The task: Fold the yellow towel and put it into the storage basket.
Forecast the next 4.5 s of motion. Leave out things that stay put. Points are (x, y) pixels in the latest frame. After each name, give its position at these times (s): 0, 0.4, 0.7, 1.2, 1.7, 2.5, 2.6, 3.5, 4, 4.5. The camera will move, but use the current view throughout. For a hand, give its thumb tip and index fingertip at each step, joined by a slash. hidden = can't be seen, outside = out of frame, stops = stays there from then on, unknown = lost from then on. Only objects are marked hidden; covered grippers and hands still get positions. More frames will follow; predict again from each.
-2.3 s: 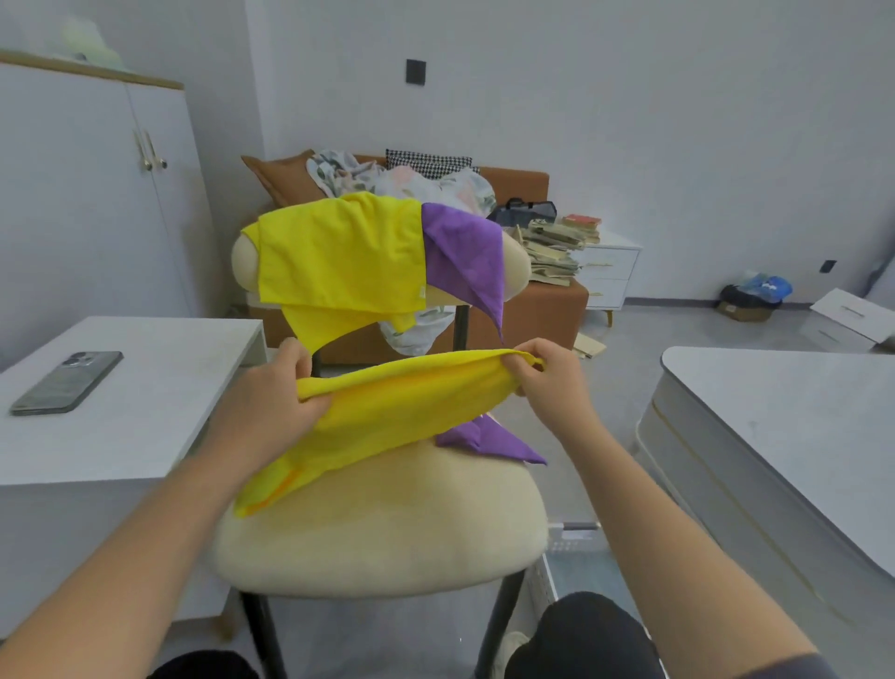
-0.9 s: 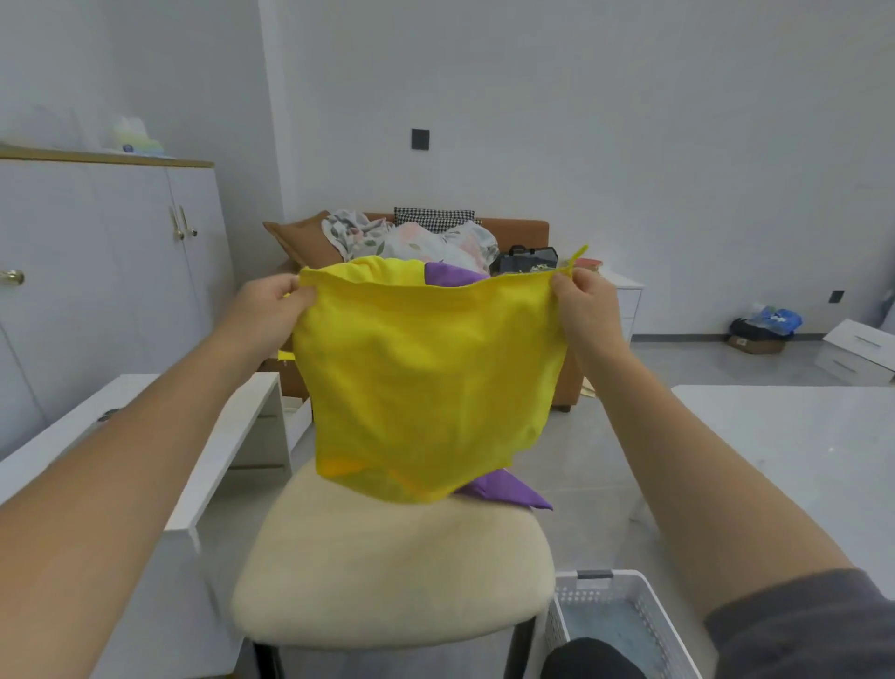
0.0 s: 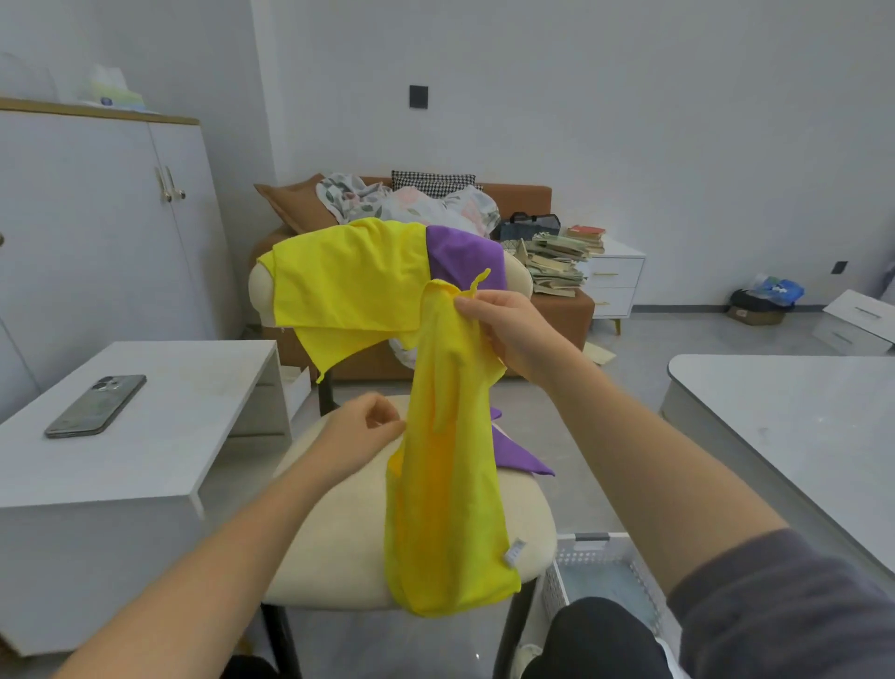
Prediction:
yellow towel: (447, 455) (451, 465) (446, 455) (437, 369) (417, 362) (418, 567) (417, 573) (416, 545) stops
left hand: (404, 423)/(397, 421) (364, 510)/(358, 517) (412, 348)/(411, 348) (345, 223)/(355, 230) (284, 300)/(295, 308) (324, 503)/(318, 523) (332, 508)/(328, 524) (330, 471)/(331, 479) (316, 479)/(315, 496) (323, 480)/(315, 480)
right hand: (446, 302)/(439, 311) (480, 306)/(474, 311) (455, 310)/(449, 318) (544, 232)/(538, 236) (554, 306)/(548, 326) (524, 499)/(536, 507) (522, 494)/(535, 500) (502, 464)/(506, 474) (510, 476)/(513, 484) (503, 465)/(509, 461)

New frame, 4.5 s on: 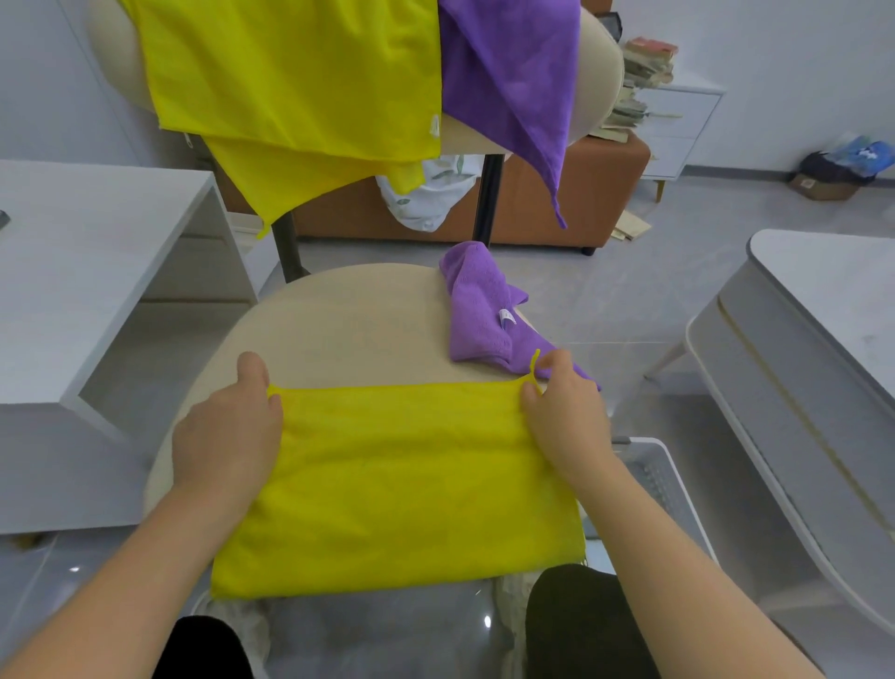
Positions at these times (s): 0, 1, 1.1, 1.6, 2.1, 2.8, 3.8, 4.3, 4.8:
yellow towel: (403, 484) (403, 495) (406, 498) (407, 490) (320, 457) (320, 447) (341, 401) stops
left hand: (268, 388)/(253, 389) (222, 570)/(202, 555) (231, 518)/(224, 518) (395, 475)/(381, 392) (291, 438)/(236, 398) (359, 426)/(320, 382) (363, 514)/(363, 442) (345, 521)/(332, 500) (302, 503)/(331, 479)
right hand: (532, 376)/(541, 369) (570, 546)/(579, 524) (568, 501)/(569, 483) (433, 461)/(446, 394) (378, 468)/(389, 404) (391, 409)/(394, 365) (419, 481)/(410, 410) (417, 512)/(407, 421) (409, 509)/(397, 452)

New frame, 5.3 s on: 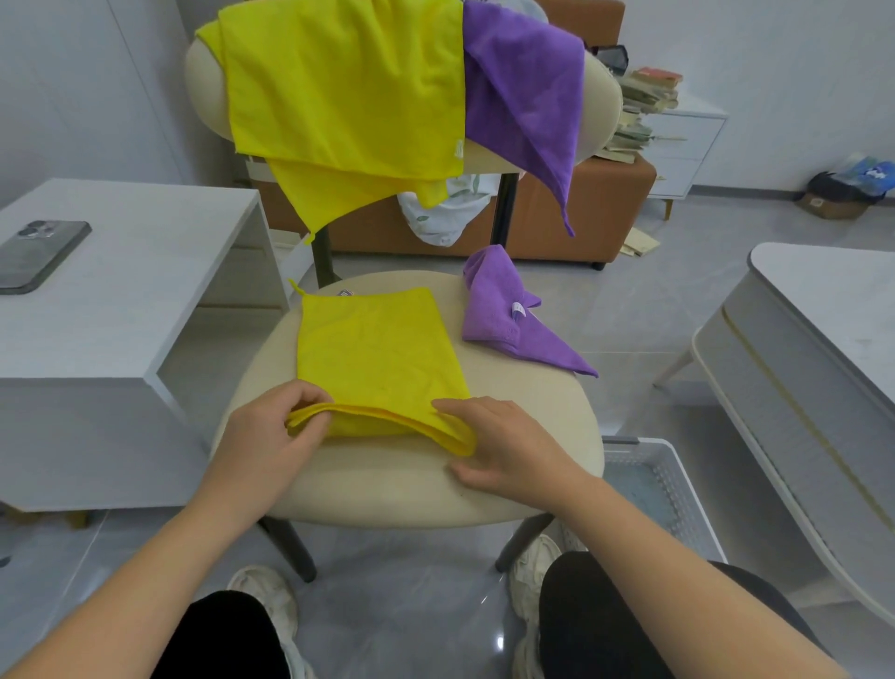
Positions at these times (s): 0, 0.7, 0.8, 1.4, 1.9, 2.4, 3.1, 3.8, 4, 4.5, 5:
yellow towel: (380, 367) (397, 413) (399, 416) (387, 396) (387, 395) (395, 389) (387, 391) (392, 401) (394, 398) (396, 395) (406, 405)
left hand: (323, 415)/(332, 412) (334, 410)/(331, 425) (328, 399)/(339, 408) (308, 348)/(304, 369) (301, 357)/(313, 350) (397, 381)/(382, 340) (364, 375)/(370, 362) (369, 472)/(369, 444) (364, 450)/(367, 436) (372, 487)/(378, 419) (336, 457)/(366, 416)
right hand: (450, 462)/(433, 400) (489, 380)/(495, 406) (485, 371)/(487, 396) (440, 333)/(449, 346) (437, 336)/(450, 334) (430, 349)/(427, 321) (429, 397)/(419, 393) (467, 427)/(433, 394) (464, 451)/(429, 387) (436, 448)/(412, 408) (458, 444)/(434, 419)

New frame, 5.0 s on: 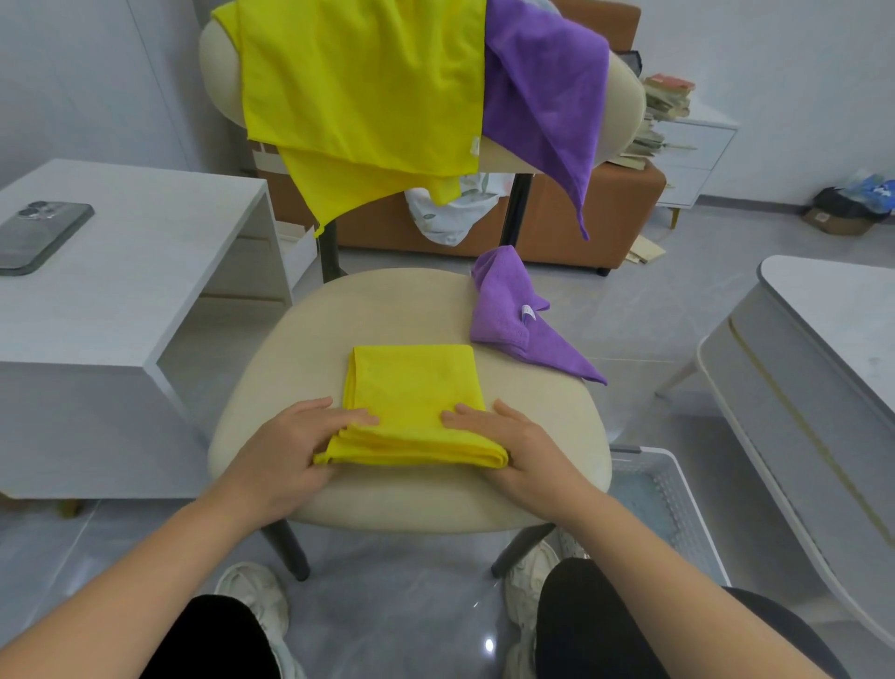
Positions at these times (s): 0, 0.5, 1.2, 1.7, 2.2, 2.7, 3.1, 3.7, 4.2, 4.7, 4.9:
yellow towel: (413, 406) (412, 375) (410, 374) (412, 376) (429, 359) (445, 366) (658, 374) (724, 555) (663, 589) (647, 591) (651, 591)
left hand: (339, 456)/(371, 416) (355, 347)/(342, 382) (370, 382)/(380, 369) (384, 412)/(389, 358) (379, 349)/(377, 348) (377, 330)/(367, 364) (578, 323)/(563, 339) (657, 536)/(650, 513) (615, 560)/(619, 551) (627, 606)/(617, 575) (628, 601)/(617, 573)
right hand: (465, 448)/(441, 421) (469, 351)/(473, 367) (444, 386)/(432, 362) (428, 409)/(439, 353) (487, 365)/(478, 350) (505, 334)/(505, 362) (707, 338)/(685, 364) (755, 557)/(750, 559) (700, 596)/(698, 582) (665, 601)/(660, 578) (665, 605)/(660, 576)

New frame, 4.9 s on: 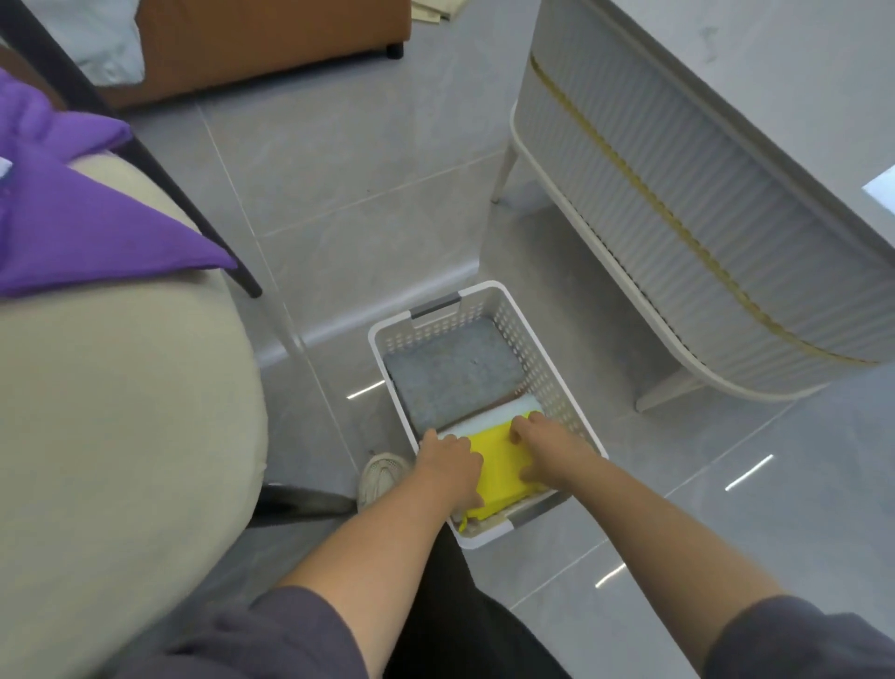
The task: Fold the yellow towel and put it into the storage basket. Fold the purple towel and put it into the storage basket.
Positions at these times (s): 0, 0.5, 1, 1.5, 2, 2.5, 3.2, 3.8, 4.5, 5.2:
yellow towel: (499, 470) (438, 576) stops
purple towel: (73, 207) (73, 207) (73, 207) (13, 195) outside outside outside hidden hidden outside
left hand: (481, 489)/(468, 457) (429, 416)/(445, 403) outside outside outside outside unknown
right hand: (524, 467)/(516, 434) (501, 350)/(494, 325) (160, 341)/(159, 304) (47, 306)/(58, 256) outside outside outside unknown

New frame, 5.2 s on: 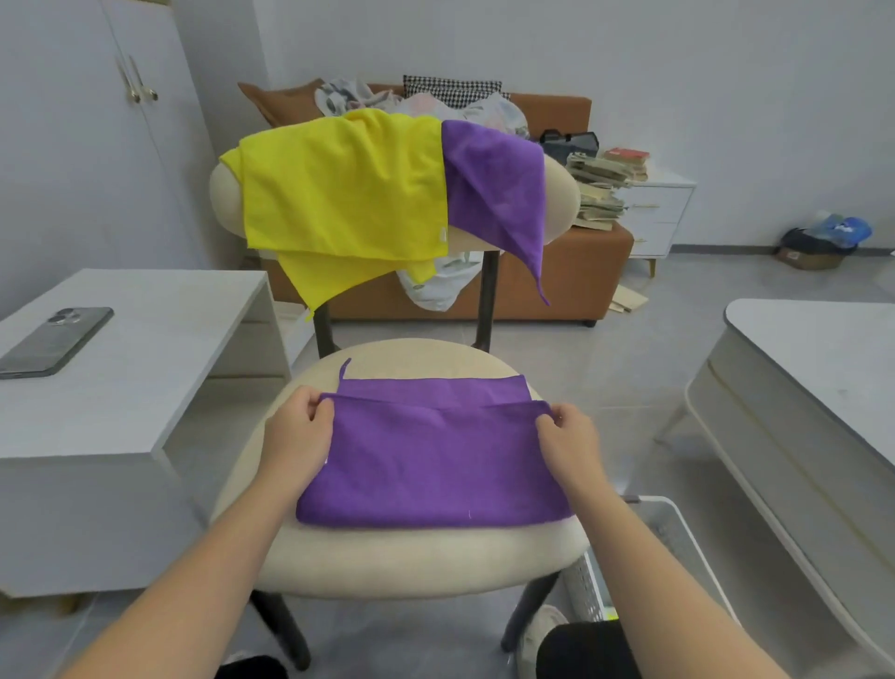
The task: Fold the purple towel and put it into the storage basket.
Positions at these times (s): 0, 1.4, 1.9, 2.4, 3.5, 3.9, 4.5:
purple towel: (434, 455) (434, 435) (412, 432) (417, 438) (412, 457) (420, 450) (429, 483)
left hand: (321, 401)/(331, 414) (405, 386)/(396, 352) (400, 414)/(368, 397) (377, 446)/(363, 436) (388, 541)/(397, 529) (369, 540)/(389, 511) (364, 453)/(360, 462)
right hand: (546, 421)/(533, 424) (470, 377)/(475, 358) (464, 397)/(472, 376) (486, 453)/(472, 423) (458, 592)/(427, 486) (466, 536)/(430, 501) (493, 462)/(492, 475)

